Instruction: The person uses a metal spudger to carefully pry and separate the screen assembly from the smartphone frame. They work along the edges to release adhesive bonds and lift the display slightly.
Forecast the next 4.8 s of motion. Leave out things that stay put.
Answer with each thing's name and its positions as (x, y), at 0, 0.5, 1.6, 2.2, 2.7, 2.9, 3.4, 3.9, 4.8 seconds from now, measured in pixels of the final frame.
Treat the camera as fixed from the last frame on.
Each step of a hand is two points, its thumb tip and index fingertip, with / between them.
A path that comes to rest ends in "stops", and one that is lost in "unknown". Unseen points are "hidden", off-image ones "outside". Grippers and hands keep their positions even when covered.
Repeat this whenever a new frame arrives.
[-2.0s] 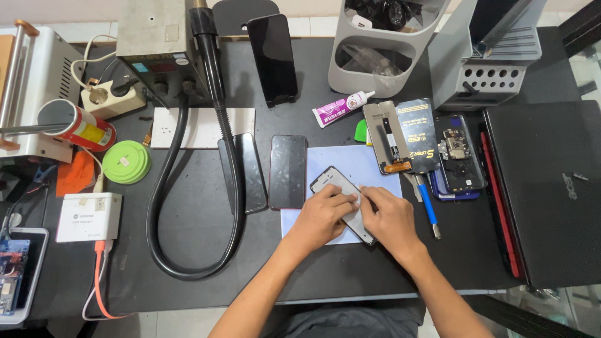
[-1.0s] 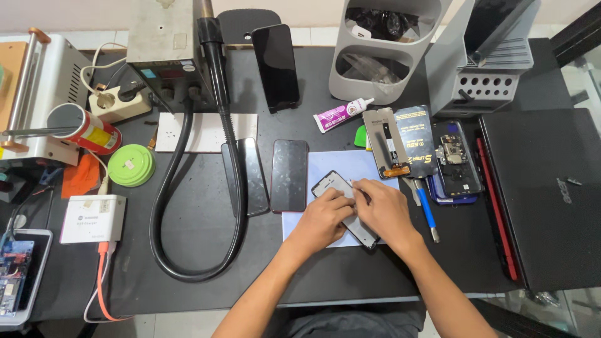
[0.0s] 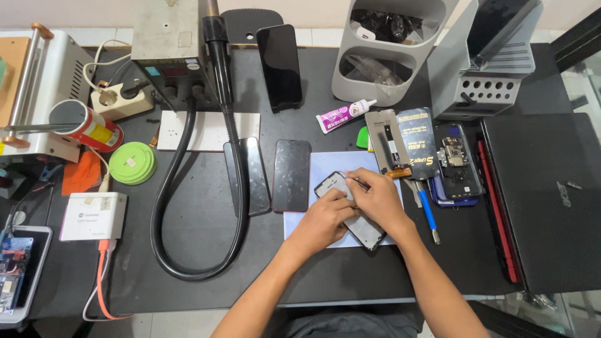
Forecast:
smartphone frame with gray metal plate: (349, 210) (347, 211) (345, 211) (342, 213) (344, 217) (346, 222) (347, 221) (346, 220) (338, 220)
thin metal spudger tool: (362, 184) (360, 185) (376, 176) (367, 175) (385, 194) (382, 203) (375, 203) (374, 204) (381, 204)
left hand: (342, 226)/(355, 215) (340, 226)/(355, 215) (340, 222)/(347, 212) (334, 222)/(341, 215) (340, 234)/(342, 223) (340, 238)/(348, 227) (347, 235)/(353, 222) (346, 231)/(349, 222) (343, 232)/(336, 222)
right hand: (349, 182)/(348, 176) (347, 182)/(345, 175) (359, 177)/(363, 172) (359, 175)/(364, 175) (379, 195)/(379, 177) (376, 204)/(379, 192) (368, 200)/(369, 187) (369, 198)/(365, 186) (374, 203)/(367, 192)

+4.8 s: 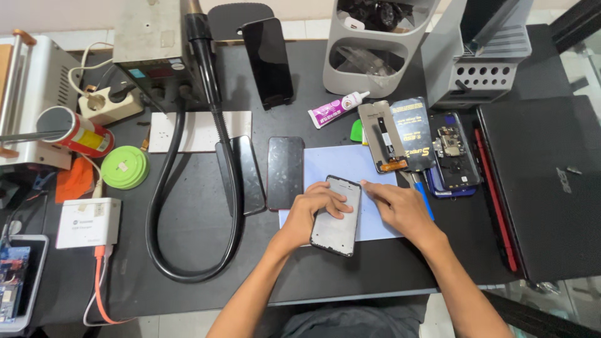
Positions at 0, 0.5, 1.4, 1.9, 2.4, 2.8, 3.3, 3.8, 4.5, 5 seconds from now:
smartphone frame with gray metal plate: (336, 215) (336, 214) (319, 189) stops
thin metal spudger tool: (379, 197) (383, 200) (372, 207) (373, 214) (370, 217) (366, 219) (366, 215) (366, 205) (371, 218) (369, 217)
left hand: (342, 227)/(335, 217) (341, 231)/(335, 218) (331, 196)/(319, 165) (334, 193)/(323, 166) stops
right hand: (373, 196)/(365, 185) (369, 205)/(371, 188) (369, 209)/(370, 193) (369, 215)/(367, 202) (368, 215)/(364, 203) (364, 215)/(363, 200) (364, 212)/(362, 197) (362, 200)/(361, 187) (366, 214)/(366, 202) (367, 213)/(363, 199)

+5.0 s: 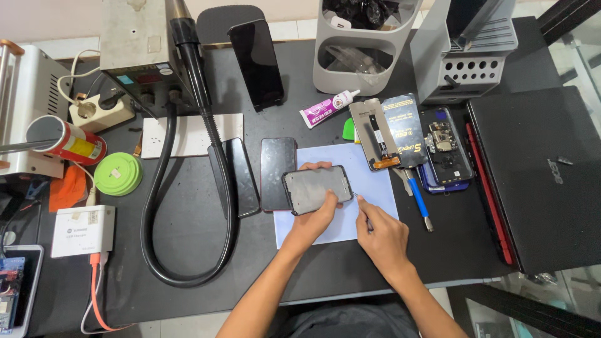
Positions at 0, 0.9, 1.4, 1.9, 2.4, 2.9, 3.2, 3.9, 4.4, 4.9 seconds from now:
thin metal spudger tool: (365, 215) (365, 217) (365, 208) (363, 215) (367, 215) (361, 190) (375, 179) (372, 172) (383, 162) (376, 182)
left hand: (333, 192)/(318, 168) (335, 194)/(321, 170) (333, 191)/(319, 167) (334, 192)/(318, 168) (334, 192)/(320, 168) (336, 192)/(322, 166) (331, 188)/(318, 160) (331, 187)/(322, 153) (321, 183)/(311, 152) (320, 183)/(313, 162)
right hand: (363, 211)/(358, 197) (362, 212)/(359, 200) (359, 203)/(357, 193) (359, 209)/(357, 198) (362, 210)/(359, 199) (353, 183)/(352, 176) (359, 174)/(358, 163) (353, 168)/(353, 169) (368, 160)/(369, 172) (365, 180)/(366, 159)

